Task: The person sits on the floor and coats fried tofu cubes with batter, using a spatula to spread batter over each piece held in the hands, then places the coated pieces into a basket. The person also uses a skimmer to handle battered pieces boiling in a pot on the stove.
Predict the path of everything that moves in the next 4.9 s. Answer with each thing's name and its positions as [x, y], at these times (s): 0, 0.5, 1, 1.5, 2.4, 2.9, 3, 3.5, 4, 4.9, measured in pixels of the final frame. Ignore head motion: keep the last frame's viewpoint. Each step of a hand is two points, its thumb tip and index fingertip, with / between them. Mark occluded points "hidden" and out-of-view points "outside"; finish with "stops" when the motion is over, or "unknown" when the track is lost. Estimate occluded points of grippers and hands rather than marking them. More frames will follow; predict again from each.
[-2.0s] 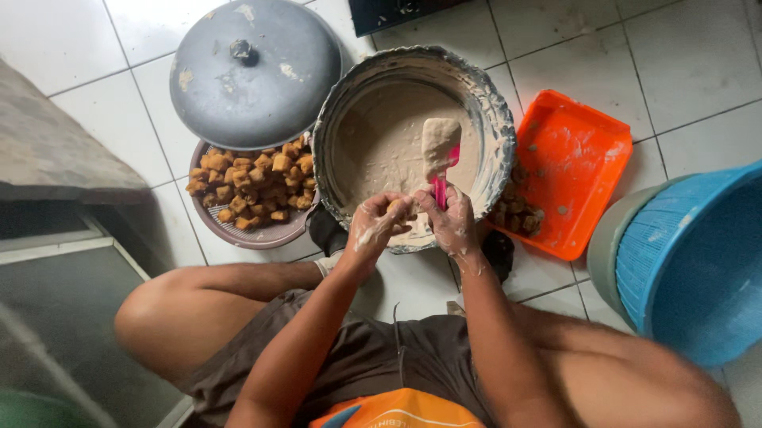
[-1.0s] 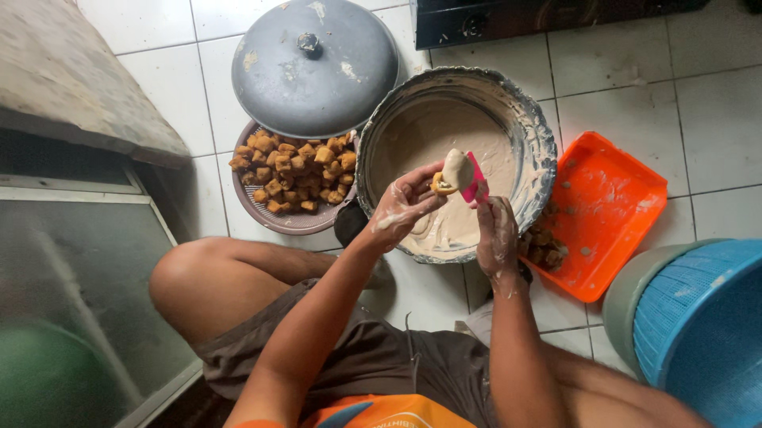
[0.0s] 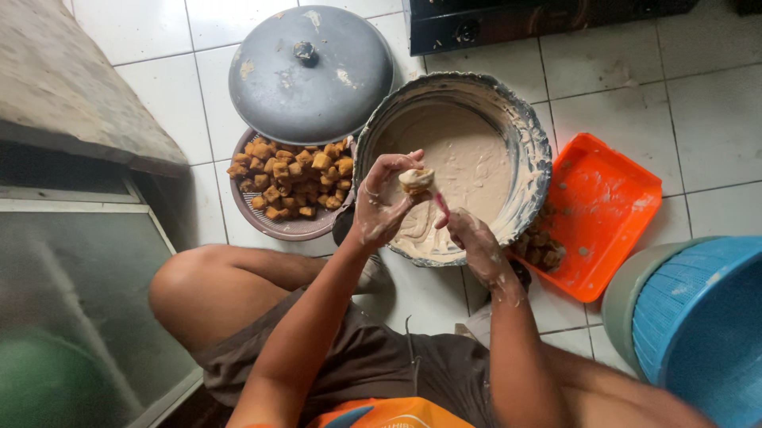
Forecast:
pink spatula: [439, 202] [486, 192] [484, 197] [614, 245] [501, 223] [454, 277] [446, 283] [473, 235] [598, 168] [619, 117]
fried tofu cube: [417, 183] [444, 226] [457, 225] [575, 243] hidden hidden hidden hidden hidden hidden
fried tofu cube: hidden hidden hidden hidden hidden hidden hidden hidden [328, 156] [544, 168]
left hand: [429, 196]/[415, 165] [447, 237]/[449, 181] [460, 243]/[454, 178] [403, 221]/[395, 186] [328, 188]/[316, 181] [332, 217]/[313, 204] [331, 215]/[313, 203] [338, 199]/[332, 198] [343, 141]/[335, 144] [530, 162]/[525, 130]
right hand: [453, 214]/[440, 230] [440, 241]/[453, 213] [448, 242]/[460, 224] [579, 238]/[576, 240] [505, 240]/[509, 237] [478, 286]/[476, 284] [471, 292]/[465, 285] [481, 265]/[474, 250] [594, 194]/[578, 201] [556, 178]/[562, 164]

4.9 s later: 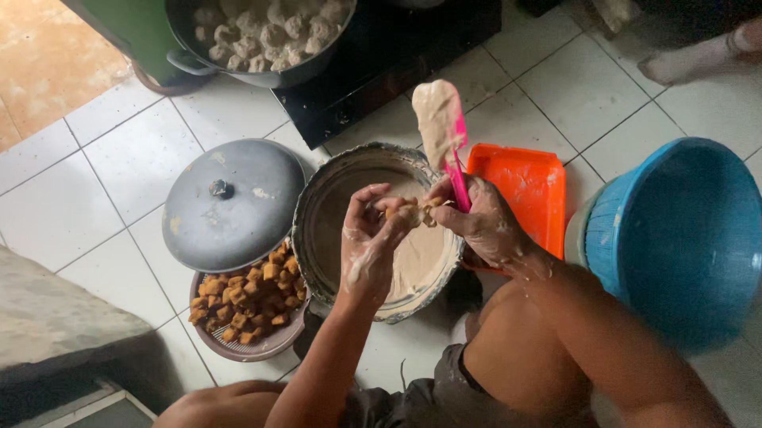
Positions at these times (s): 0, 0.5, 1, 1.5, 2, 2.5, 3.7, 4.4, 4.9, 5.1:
pink spatula: [450, 151] [428, 177] [430, 196] [406, 210] [433, 205] [458, 200] [442, 283] [426, 287] [420, 248] [431, 244]
fried tofu cube: [419, 210] [377, 209] [349, 206] [381, 216] [366, 226] [371, 228] hidden hidden hidden hidden
fried tofu cube: hidden hidden hidden hidden hidden hidden hidden hidden [319, 242] [410, 271]
left hand: [402, 213]/[389, 190] [366, 215]/[373, 215] [342, 213]/[346, 215] [380, 225]/[377, 197] [380, 245]/[365, 189] [390, 242]/[359, 202] [282, 293]/[261, 284] [287, 318]/[291, 325] [317, 252]/[319, 245] [398, 270]/[408, 258]
right hand: [433, 213]/[433, 200] [437, 195]/[425, 211] [443, 207]/[435, 228] [427, 235]/[420, 232] [453, 225]/[456, 207] [476, 223]/[476, 211] [466, 275]/[458, 271] [441, 298]/[437, 300] [415, 270]/[418, 271] [417, 269]/[420, 266]

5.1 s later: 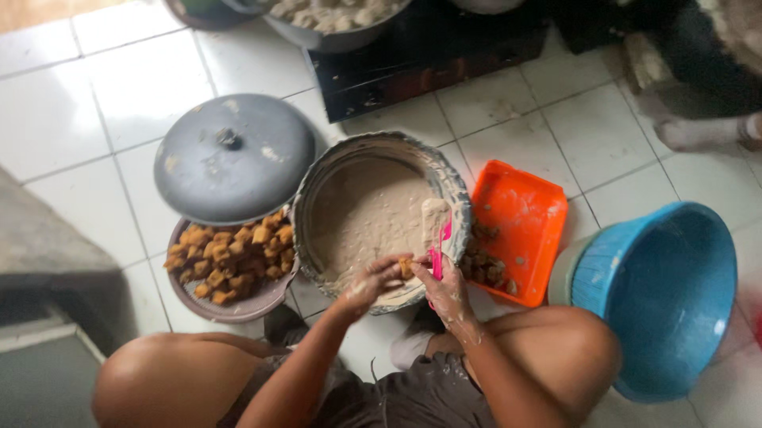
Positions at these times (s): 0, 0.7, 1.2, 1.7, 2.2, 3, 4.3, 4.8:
pink spatula: [435, 246] [430, 262] [456, 260] [446, 265] [436, 264] [453, 257] [481, 238] [386, 292]
fried tofu cube: [406, 267] [406, 289] [413, 296] [395, 264] [381, 257] [379, 263] hidden hidden
left hand: [394, 264]/[405, 254] [398, 288]/[407, 277] [406, 302]/[408, 282] [387, 271]/[390, 273] [380, 263]/[386, 258] [386, 276]/[380, 258] [308, 278]/[306, 264] [233, 287]/[225, 268]
right hand: [416, 266]/[419, 265] [402, 297]/[407, 286] [425, 293]/[429, 289] [433, 288]/[422, 294] [439, 283]/[435, 280] [450, 280]/[444, 281] [489, 261]/[479, 262] [416, 298]/[420, 285]

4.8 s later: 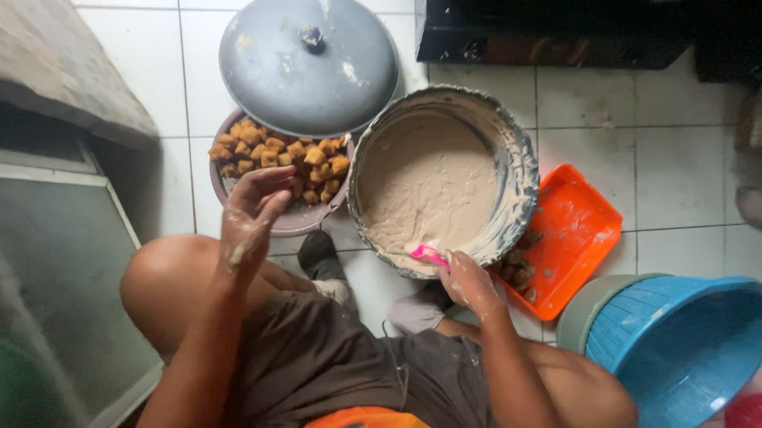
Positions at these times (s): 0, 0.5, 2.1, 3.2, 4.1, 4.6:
left hand: [290, 195]/[288, 174] [328, 199]/[329, 181] [313, 252]/[309, 231] [471, 254]/[481, 247] [434, 268]/[434, 254] [438, 266]/[436, 254]
right hand: [441, 268]/[447, 257] [614, 195]/[628, 172] [717, 90]/[750, 73] [502, 55]/[513, 50] [563, 48]/[576, 48] [525, 28]/[535, 36]

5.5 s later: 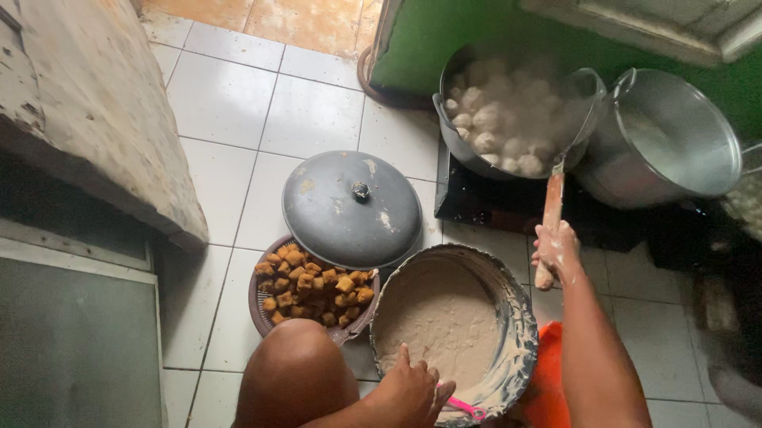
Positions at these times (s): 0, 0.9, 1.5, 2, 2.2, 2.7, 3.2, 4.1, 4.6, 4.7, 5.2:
pink spatula: [458, 405] [458, 405] [458, 405] [458, 405] [458, 405] [454, 396] [436, 379] [493, 385] [496, 383] [504, 389] [527, 389]
wire skimmer with wooden handle: [556, 178] [564, 160] [526, 158] [621, 239] stops
fried tofu cube: hidden hidden hidden hidden hidden hidden hidden hidden [320, 295] [353, 296] [430, 375]
left hand: [448, 398]/[434, 384] [436, 415]/[435, 399] [405, 415]/[408, 389] [392, 375]/[405, 334] [386, 353]/[399, 313] [357, 324]/[350, 306] [328, 334]/[319, 310] [326, 313]/[309, 303] [330, 288]/[315, 286] [352, 286]/[344, 288] [420, 374]/[419, 372]
right hand: [537, 227]/[545, 230] [536, 235]/[559, 224] [499, 226]/[535, 199] [465, 350]/[472, 332] outside/[456, 404] [465, 414]/[464, 404] [426, 385]/[427, 381] [431, 391]/[429, 381] [426, 375]/[423, 373] [426, 372]/[425, 370] [431, 376]/[441, 369]

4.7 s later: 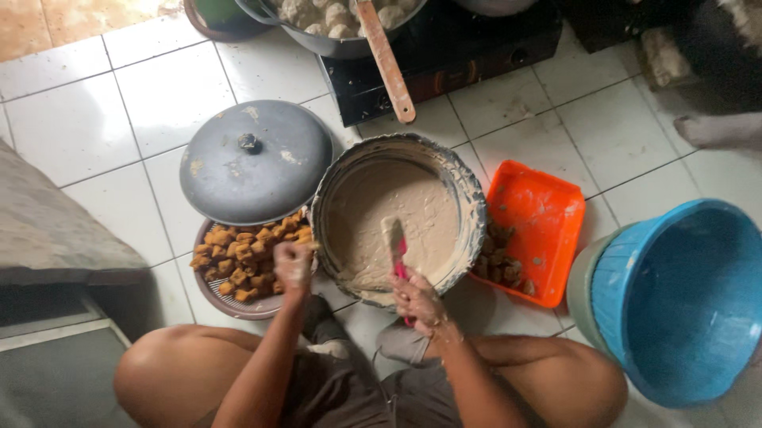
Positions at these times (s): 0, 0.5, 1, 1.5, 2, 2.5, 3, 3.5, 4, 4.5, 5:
pink spatula: [398, 263] [425, 250] [437, 249] [416, 255] [410, 269] [419, 268] [462, 266] [499, 252] [488, 232] [399, 294] [377, 292]
fried tofu cube: [307, 247] [401, 276] [405, 273] [384, 251] [390, 246] [378, 239] [392, 270] [459, 278] hidden hidden hidden
left hand: [300, 239]/[295, 245] [393, 280]/[394, 278] [392, 273]/[398, 275] [375, 252]/[380, 256] [373, 250]/[390, 242] [388, 246]/[385, 233] [395, 279]/[395, 258] [417, 295]/[403, 253] [285, 269]/[262, 263] [303, 290]/[285, 284] [283, 271]/[275, 257]
right hand: [390, 277]/[391, 275] [400, 277]/[408, 266] [408, 274]/[418, 263] [418, 277]/[408, 280] [425, 282]/[423, 276] [435, 281]/[443, 271] [419, 288]/[422, 277] [459, 276]/[463, 276] [497, 258]/[502, 256] [432, 298]/[436, 300] [412, 314]/[410, 313]

